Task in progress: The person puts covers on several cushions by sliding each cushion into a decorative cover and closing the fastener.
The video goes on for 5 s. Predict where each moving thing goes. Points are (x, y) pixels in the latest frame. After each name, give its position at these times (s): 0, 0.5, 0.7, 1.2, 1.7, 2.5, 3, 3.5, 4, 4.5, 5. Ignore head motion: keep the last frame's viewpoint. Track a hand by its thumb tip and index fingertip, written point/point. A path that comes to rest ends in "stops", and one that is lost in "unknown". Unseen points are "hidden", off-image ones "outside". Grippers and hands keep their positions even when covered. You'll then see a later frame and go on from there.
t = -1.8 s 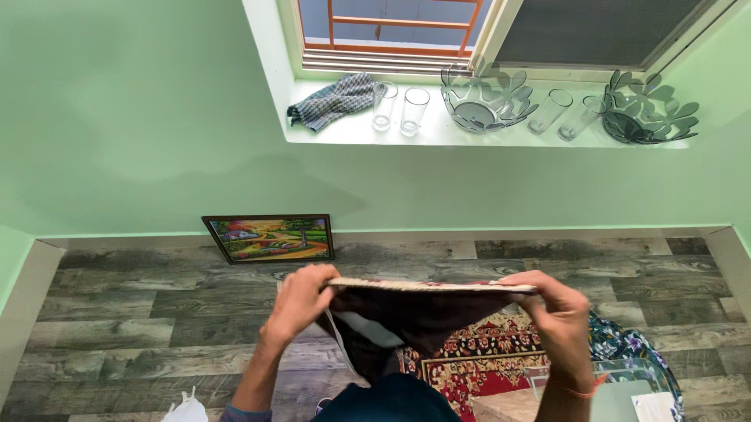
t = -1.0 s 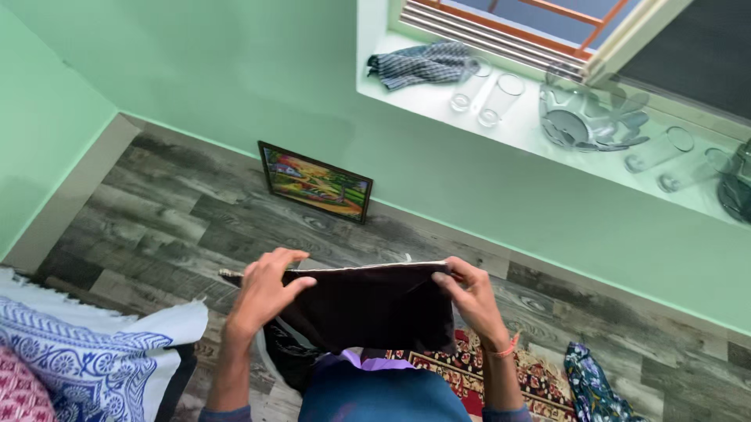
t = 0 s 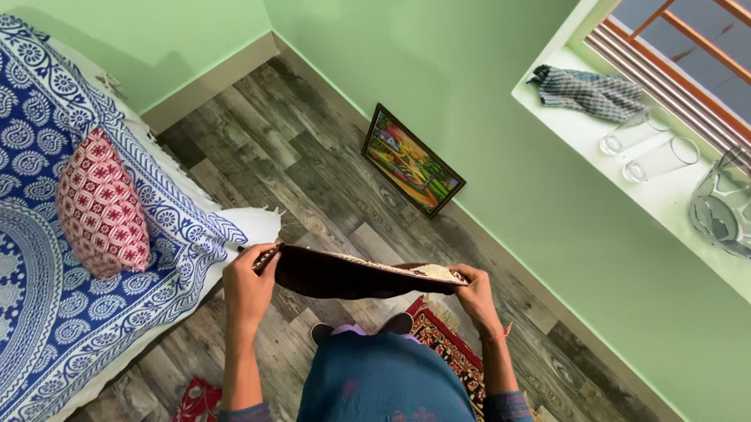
brown and cream cushion cover: (358, 275) (440, 302) (361, 289) (474, 278) (497, 315) (572, 299) (627, 256) (700, 216) (577, 312) (570, 275) (526, 257)
left hand: (278, 256)/(274, 243) (346, 292)/(349, 277) (312, 275)/(322, 260) (364, 258)/(369, 244) (463, 264)/(470, 260) (573, 310)/(600, 292) (583, 204)/(591, 191) (641, 205)/(638, 168) (520, 311)/(522, 295) (628, 278)/(623, 273) (474, 279)/(471, 261)
right hand: (450, 282)/(442, 273) (353, 305)/(348, 282) (403, 288)/(394, 275) (588, 297)/(590, 298) (570, 358)/(567, 361) (593, 322)/(590, 329) (672, 283)/(666, 290) outside (635, 318)/(637, 313) (617, 285)/(612, 270) (552, 244)/(541, 242)

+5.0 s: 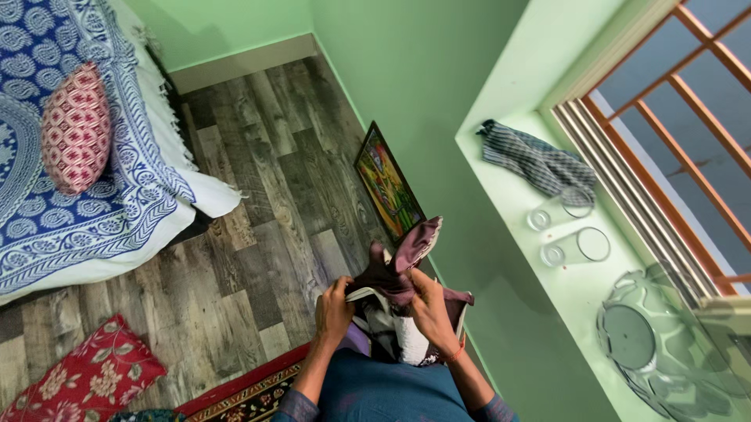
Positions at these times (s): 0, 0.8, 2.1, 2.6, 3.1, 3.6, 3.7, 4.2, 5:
brown and cream cushion cover: (393, 293) (284, 295) (109, 136) (53, 194) (12, 215) outside outside outside outside
left hand: (347, 299)/(350, 281) (222, 333)/(221, 319) (36, 182)/(19, 159) (77, 238)/(42, 226) (15, 288)/outside outside outside outside outside
right hand: (407, 285)/(398, 278) (353, 268)/(353, 268) (150, 83)/(144, 82) (128, 132)/(106, 134) (1, 151)/outside outside outside outside outside

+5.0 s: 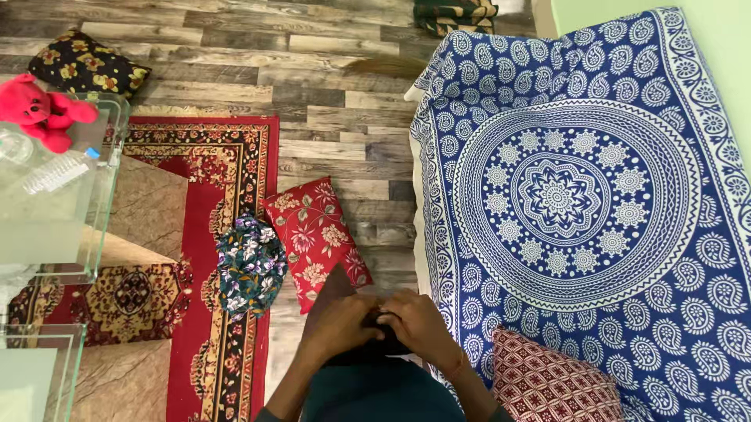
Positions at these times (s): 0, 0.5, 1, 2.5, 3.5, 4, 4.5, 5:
brown and cream cushion cover: (370, 322) (361, 269) (427, 247) (316, 345) (315, 355) (311, 355) (283, 331) (295, 350)
left hand: (380, 334)/(377, 303) (323, 269)/(337, 247) (298, 243)/(290, 225) (289, 289)/(303, 280) (289, 329)/(285, 313) (318, 358)/(335, 347) (311, 343)/(320, 327) (315, 344)/(316, 318)
right hand: (378, 319)/(384, 313) (418, 276)/(420, 266) (511, 280)/(508, 275) (334, 391)/(348, 370) (345, 368)/(350, 358) (317, 366)/(328, 349) (321, 366)/(352, 335) (324, 357)/(344, 338)

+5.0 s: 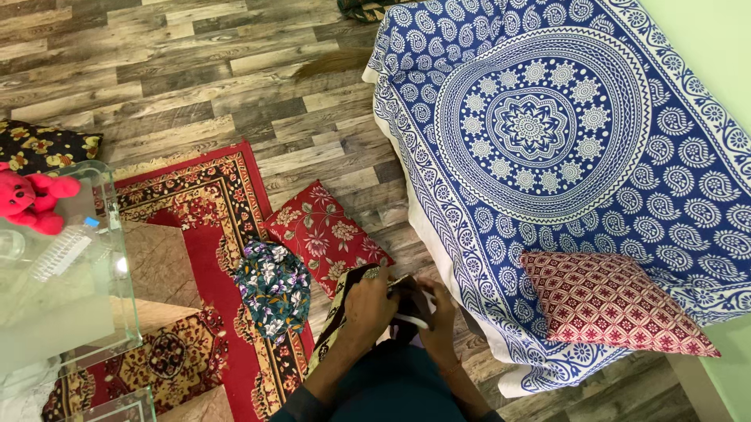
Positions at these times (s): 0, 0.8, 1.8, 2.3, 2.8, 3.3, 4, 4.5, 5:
brown and cream cushion cover: (381, 307) (404, 303) (375, 266) (377, 331) (411, 288) (524, 258) (550, 174) (549, 189) (523, 211)
left hand: (397, 295)/(388, 274) (402, 294)/(397, 284) (298, 252)/(299, 238) (318, 312)/(315, 303) (349, 250)/(349, 254) (493, 196)/(490, 186) (566, 113)/(572, 107) (595, 232)/(609, 217) (495, 241)/(488, 241)
right hand: (408, 304)/(419, 282) (410, 316)/(414, 275) (495, 265)/(495, 251) (443, 345)/(446, 343) (480, 319)/(481, 321) (583, 311)/(580, 311) (557, 242)/(546, 241) (534, 257)/(524, 255) (575, 281)/(563, 282)

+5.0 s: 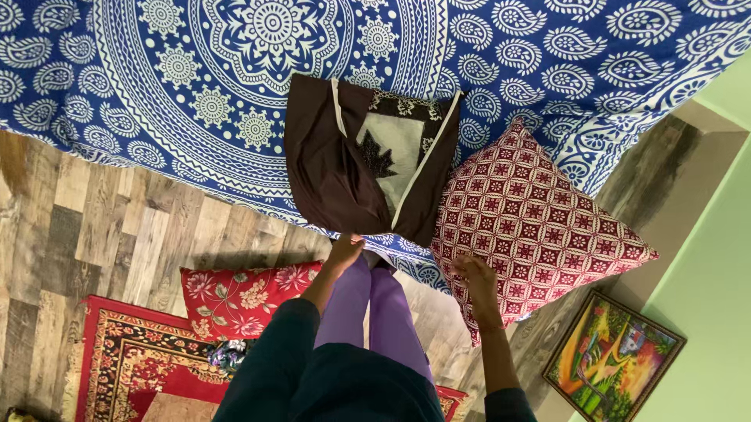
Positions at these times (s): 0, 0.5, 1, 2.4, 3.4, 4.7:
brown and cream cushion cover: (370, 158) (363, 162) (356, 169) (329, 157) (333, 158) (369, 214)
red and white geometric cushion: (530, 232) (530, 232) (538, 217) (458, 185) (433, 172) (407, 285)
left hand: (369, 240)/(365, 235) (357, 235)/(355, 239) (344, 257)/(336, 254) (357, 169)/(337, 162) (367, 216)/(357, 216) (309, 206)/(313, 208)
right hand: (468, 259)/(459, 258) (467, 270)/(458, 266) (513, 279)/(537, 279) (475, 236)/(483, 228) (446, 219)/(441, 214) (462, 326)/(472, 304)

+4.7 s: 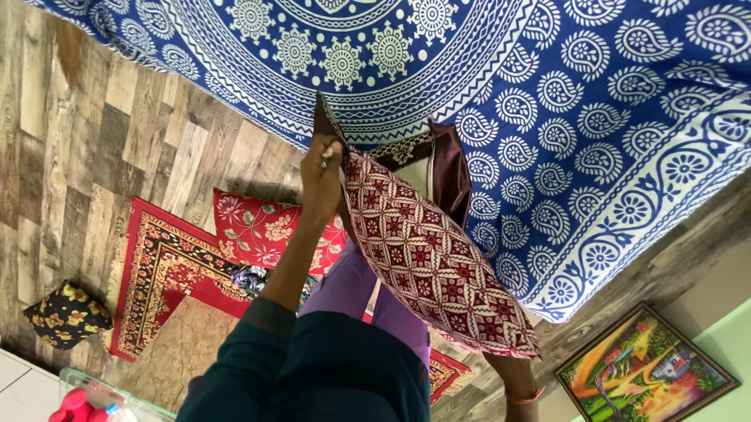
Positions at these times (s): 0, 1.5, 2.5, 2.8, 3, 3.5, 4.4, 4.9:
brown and cream cushion cover: (405, 170) (429, 152) (412, 177) (406, 185) (385, 195) (366, 236) (385, 256) (396, 264)
red and white geometric cushion: (432, 258) (464, 232) (453, 215) (457, 213) (457, 224) (466, 277) (440, 236) (420, 235)
left hand: (337, 147)/(340, 150) (397, 290)/(395, 289) (357, 281)/(367, 288) (360, 270)/(357, 248) (360, 281)/(347, 235) (378, 288)/(390, 288) (335, 248)/(332, 241) (327, 243)/(325, 237)
right hand: (484, 316)/(501, 295) (497, 242)/(476, 220) (461, 276)/(461, 260) (412, 298)/(423, 284) (391, 315)/(407, 277) (359, 341)/(368, 331) (425, 307)/(443, 291) (515, 279)/(518, 265)

